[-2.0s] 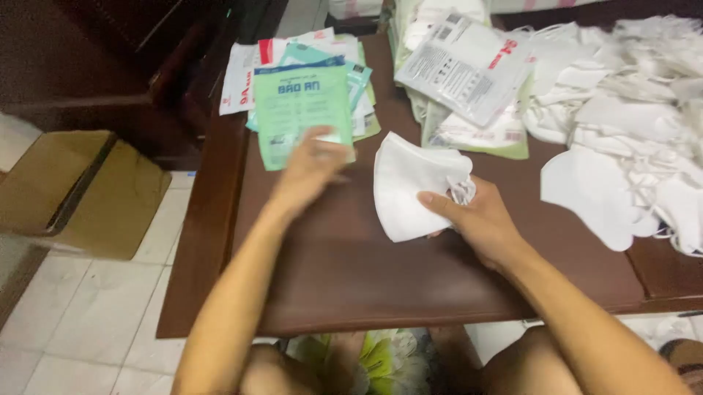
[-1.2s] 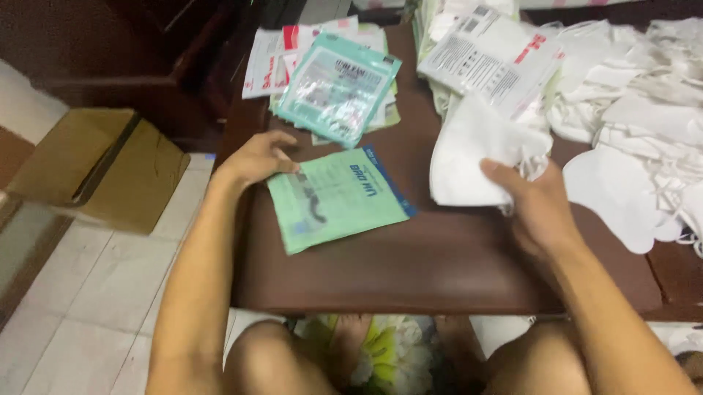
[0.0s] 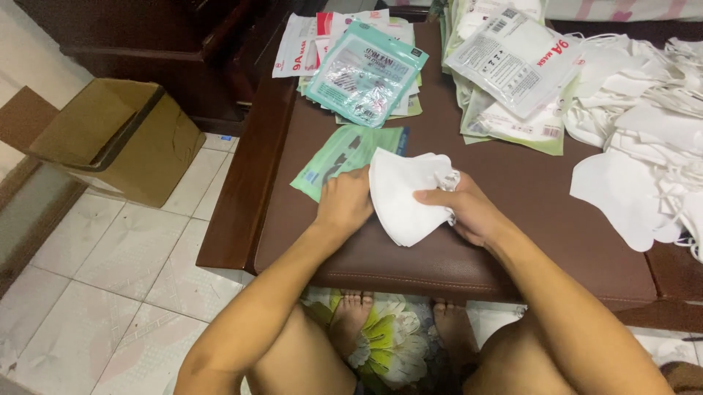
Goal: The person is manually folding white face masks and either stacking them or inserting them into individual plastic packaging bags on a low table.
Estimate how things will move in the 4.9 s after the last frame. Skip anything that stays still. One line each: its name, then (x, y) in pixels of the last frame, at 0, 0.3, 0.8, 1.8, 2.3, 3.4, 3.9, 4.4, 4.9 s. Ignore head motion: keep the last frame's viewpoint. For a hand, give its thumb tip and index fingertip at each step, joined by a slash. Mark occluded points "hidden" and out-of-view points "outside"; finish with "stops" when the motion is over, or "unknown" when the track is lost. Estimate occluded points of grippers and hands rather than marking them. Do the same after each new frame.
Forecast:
green Bao An mask pouch: (346, 159) (345, 152) (362, 141) (391, 150) (423, 163) (437, 187) (401, 159) (411, 141) (437, 200)
stack of folded white masks: (410, 194) (420, 198) (423, 203) (436, 192) hidden hidden hidden hidden hidden
left hand: (369, 188)/(369, 182) (365, 172)/(368, 173) (377, 171)/(381, 162) (420, 190)/(417, 194) (454, 222)/(455, 213) (397, 186)/(392, 184) (372, 166)/(365, 163) (356, 162)/(351, 143) (387, 171)/(384, 173)
right hand: (417, 196)/(414, 178) (427, 194)/(431, 181) (427, 197)/(427, 189) (413, 203)/(413, 187) (436, 193)/(442, 196) (461, 182)/(459, 177) (477, 167)/(470, 158) (478, 161)/(482, 160) (480, 157)/(483, 161)

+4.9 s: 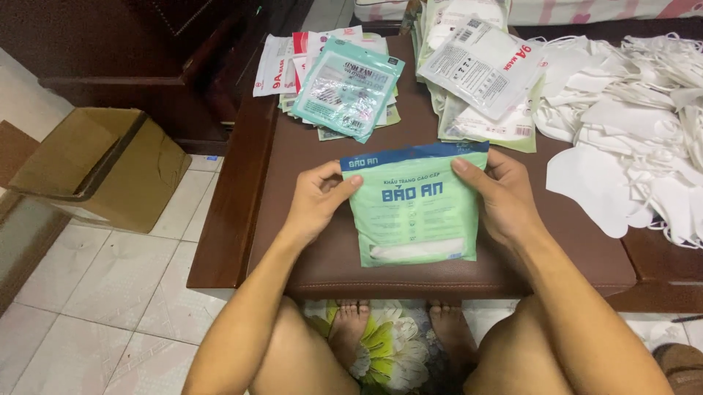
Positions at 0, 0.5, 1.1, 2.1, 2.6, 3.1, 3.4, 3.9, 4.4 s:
green Bao An mask pouch: (415, 204) (412, 206) (408, 213) (404, 207) (385, 184) (530, 14) (494, 18) (473, 31) (473, 35)
left hand: (365, 180)/(363, 182) (363, 173)/(359, 185) (377, 186)/(368, 194) (352, 168)/(352, 178) (328, 153)/(334, 162) (368, 200)/(360, 177) (379, 205)/(376, 178) (387, 203)/(385, 174) (387, 212)/(388, 181)
right hand: (451, 160)/(455, 164) (447, 160)/(452, 166) (434, 173)/(444, 181) (456, 158)/(453, 166) (421, 221)/(422, 209) (541, 52)/(554, 43) (510, 43)/(519, 42) (495, 58)/(530, 48) (499, 135)/(522, 116)

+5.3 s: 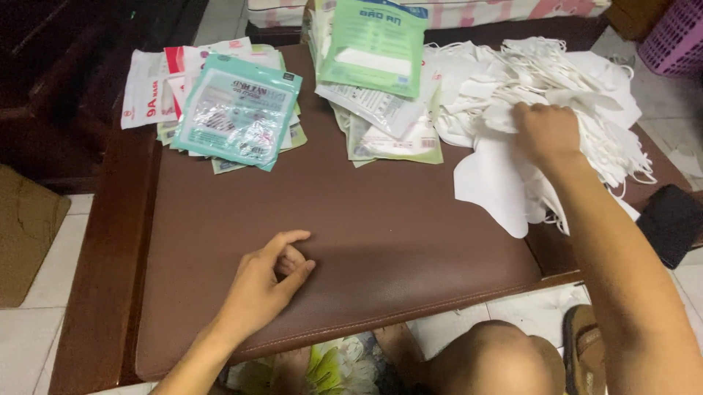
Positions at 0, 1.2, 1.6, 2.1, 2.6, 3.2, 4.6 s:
small bunch of white masks: (516, 118) (405, 218) (407, 223) (397, 231) (383, 243) stops
nested white face masks: hidden hidden hidden (364, 196) (291, 246) (288, 245) (295, 256)
left hand: (308, 269)/(311, 239) (290, 265)/(291, 235) (287, 263)/(288, 233) (289, 268)/(283, 218) (266, 248)/(275, 230) (267, 254)/(273, 232) (274, 255)/(279, 239)
right hand: (524, 124)/(525, 117) (441, 268)/(423, 205) (447, 254)/(436, 223) (413, 210)/(407, 197) (403, 221)/(406, 188) (447, 237)/(432, 219) (455, 202)/(465, 174)

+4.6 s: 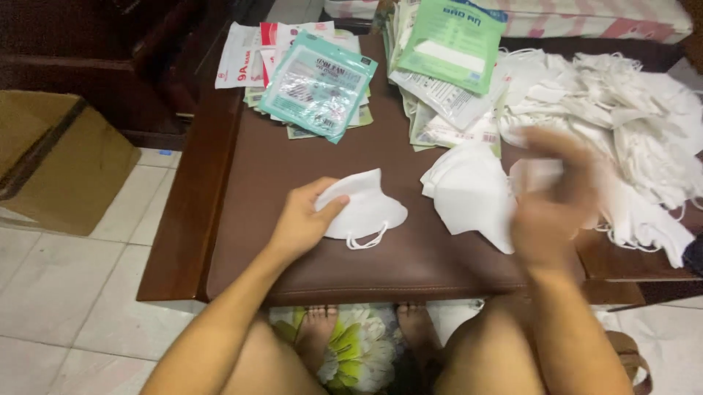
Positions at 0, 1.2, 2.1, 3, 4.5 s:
nested white face masks: (360, 206) (352, 194) (347, 183) (363, 211) (343, 196)
white face mask: hidden (488, 204) (370, 207) hidden hidden
left hand: (343, 202)/(347, 189) (337, 189)/(343, 177) (338, 182)/(352, 178) (353, 209)/(367, 201) (338, 197)/(345, 197)
right hand: (522, 167)/(540, 138) (482, 214)/(478, 196) (391, 198)/(393, 190) (384, 216)/(383, 183) (408, 227)/(402, 213)

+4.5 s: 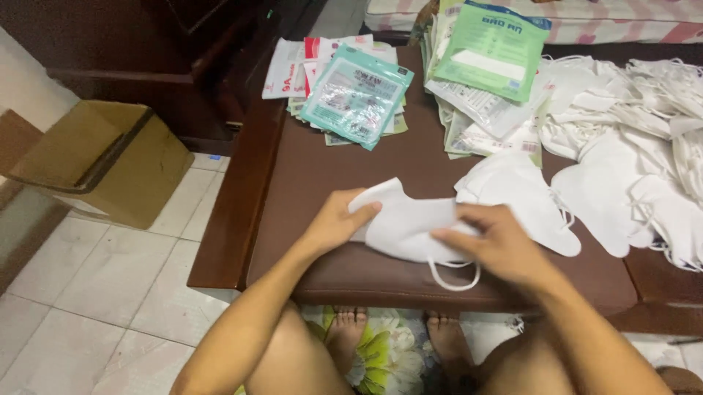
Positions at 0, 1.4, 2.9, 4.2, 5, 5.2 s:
nested white face masks: (381, 206) (408, 221) (401, 216) (390, 211) (403, 225) (406, 221)
white face mask: (595, 203) (595, 203) (595, 203) (630, 175) (423, 233) hidden
left hand: (377, 207)/(383, 208) (391, 216)/(399, 210) (396, 220)/(398, 214) (372, 206)/(375, 192) (403, 224)/(402, 214) (395, 221)/(402, 209)
right hand: (443, 240)/(438, 226) (455, 223)/(457, 207) (413, 221)/(425, 207) (641, 194)/(649, 191) (423, 231)/(426, 217) (419, 230)/(435, 190)

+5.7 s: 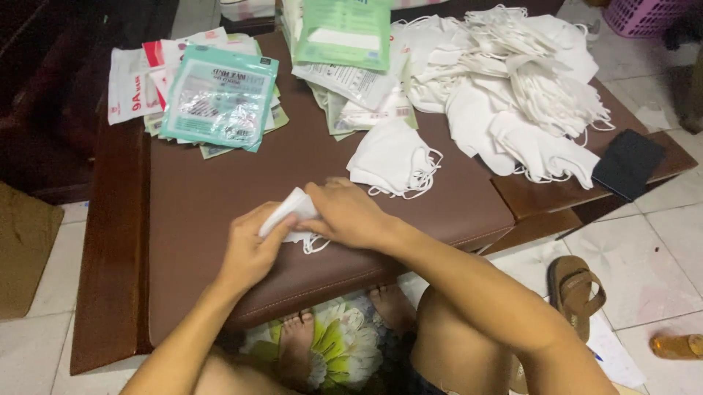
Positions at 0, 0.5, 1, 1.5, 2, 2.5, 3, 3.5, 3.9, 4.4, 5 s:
nested white face masks: (294, 217) (298, 229) (278, 216) (283, 219) (268, 219) (279, 222) (293, 221) (261, 213) (274, 215) (276, 217) (270, 215)
white face mask: (475, 126) (475, 126) (474, 113) (462, 83) (276, 240) hidden hidden hidden hidden hidden hidden
white face mask: hidden hidden hidden hidden (469, 125) (469, 125) (469, 125) (475, 105) (483, 103) (425, 101) (300, 239)
left hand: (293, 219)/(299, 213) (283, 224)/(282, 222) (260, 216)/(261, 207) (259, 223)/(262, 206) (255, 211)/(271, 208) (276, 220)/(279, 203) (282, 225)/(282, 211) (243, 211)/(242, 212) (251, 215)/(253, 203) (255, 219)/(257, 203) (265, 208)/(280, 211)
right hand: (300, 224)/(314, 199) (330, 208)/(330, 193) (491, 145)/(493, 138) (476, 103)/(483, 98) (310, 217)/(307, 207) (292, 223)/(285, 173) (306, 228)/(319, 215) (465, 131)/(471, 108) (487, 128)/(492, 131) (468, 103)/(465, 82) (323, 205)/(309, 200)

